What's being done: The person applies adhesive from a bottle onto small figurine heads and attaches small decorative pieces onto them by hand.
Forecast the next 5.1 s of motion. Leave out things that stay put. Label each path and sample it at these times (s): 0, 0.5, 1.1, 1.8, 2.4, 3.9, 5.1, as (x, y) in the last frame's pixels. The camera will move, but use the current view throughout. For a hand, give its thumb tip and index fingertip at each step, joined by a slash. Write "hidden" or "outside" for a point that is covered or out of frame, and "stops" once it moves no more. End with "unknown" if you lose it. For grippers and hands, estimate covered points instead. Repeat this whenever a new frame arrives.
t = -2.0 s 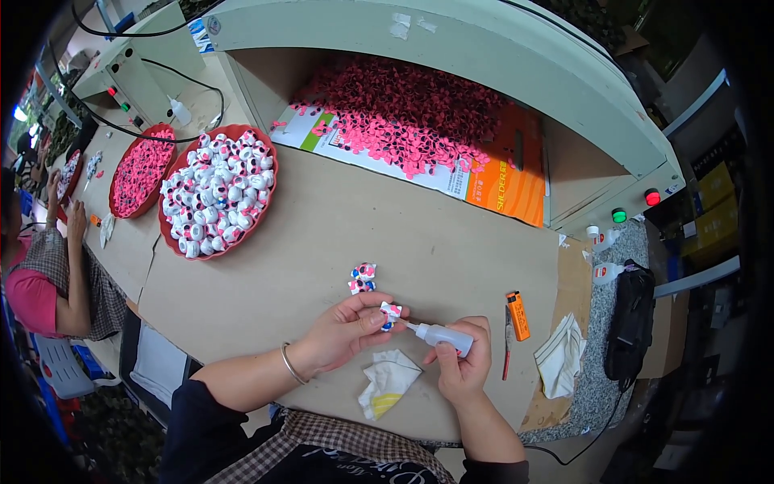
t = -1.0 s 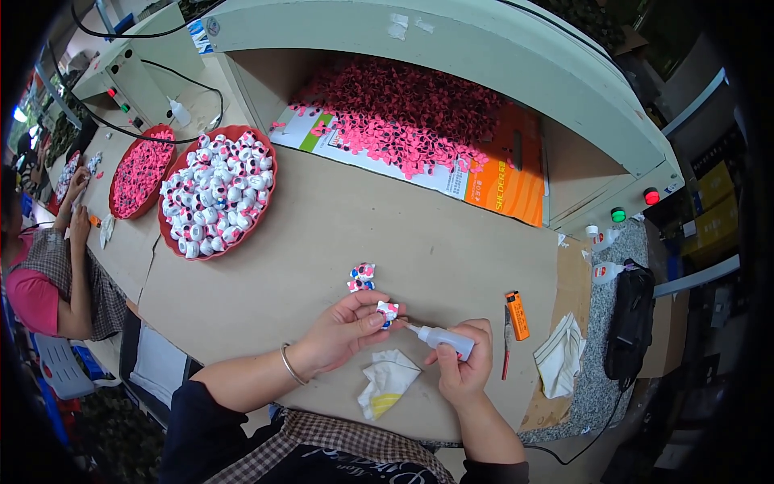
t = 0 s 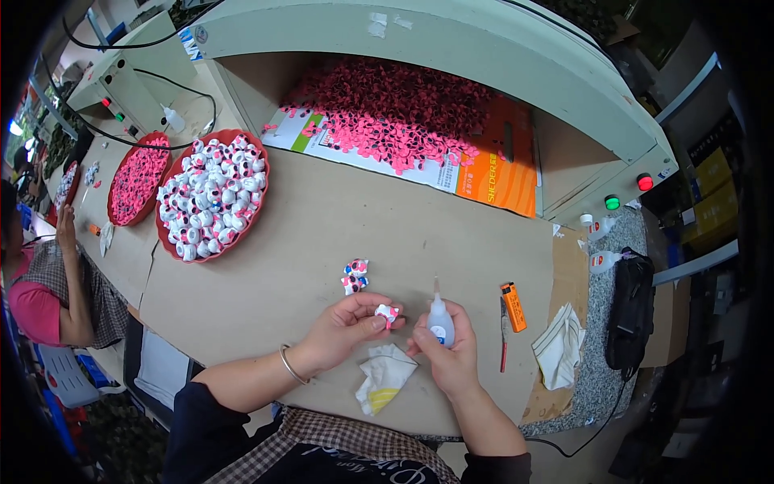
small translucent glue bottle: (440, 323) (426, 322) (421, 322) (425, 321) (433, 318) (444, 313) (423, 326)
white, pink and blue figurine: (388, 315) (392, 324) (390, 330) (391, 321) (381, 317) (359, 307) hidden
white, pink and blue figurine: (354, 283) (354, 283) (354, 283) (354, 283) (354, 283) hidden (393, 330)
left hand: (381, 321)/(391, 301) (386, 332)/(399, 314) (384, 340)/(397, 319) (386, 332)/(395, 311) (380, 322)/(389, 305) (349, 304)/(364, 288) (384, 341)/(399, 321)
right hand: (417, 332)/(430, 306) (405, 328)/(415, 311) (401, 329)/(410, 315) (404, 328)/(414, 310) (412, 323)/(420, 308) (424, 317)/(432, 305) (405, 334)/(416, 312)

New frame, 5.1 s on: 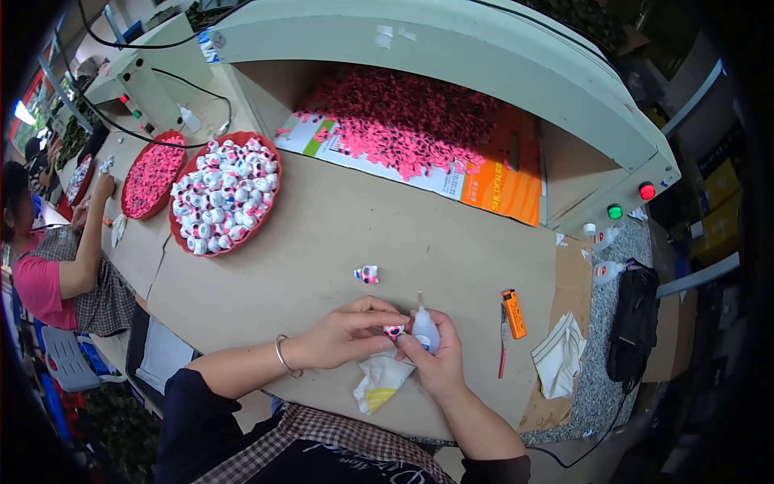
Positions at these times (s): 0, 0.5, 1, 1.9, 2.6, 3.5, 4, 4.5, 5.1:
small translucent glue bottle: (424, 329) (427, 328) (428, 321) (430, 331) (427, 332) (436, 328) (427, 336) (430, 337) (443, 336)
white, pink and blue figurine: (394, 332) (402, 322) (399, 321) (394, 328) (391, 331) (398, 335) (400, 326) (396, 332) (385, 308)
left hand: (385, 342)/(400, 323) (393, 327)/(407, 311) (396, 338)/(404, 312) (398, 346)/(396, 323) (393, 345)/(402, 322) (394, 348)/(409, 321) (390, 329)/(403, 314) (379, 324)/(395, 318) (369, 307)/(382, 296)
right hand: (406, 336)/(418, 315) (405, 334)/(412, 316) (410, 327)/(411, 313) (409, 334)/(418, 316) (403, 335)/(415, 318) (412, 333)/(424, 310) (403, 337)/(418, 317) (404, 339)/(415, 321) (435, 342)/(447, 327)

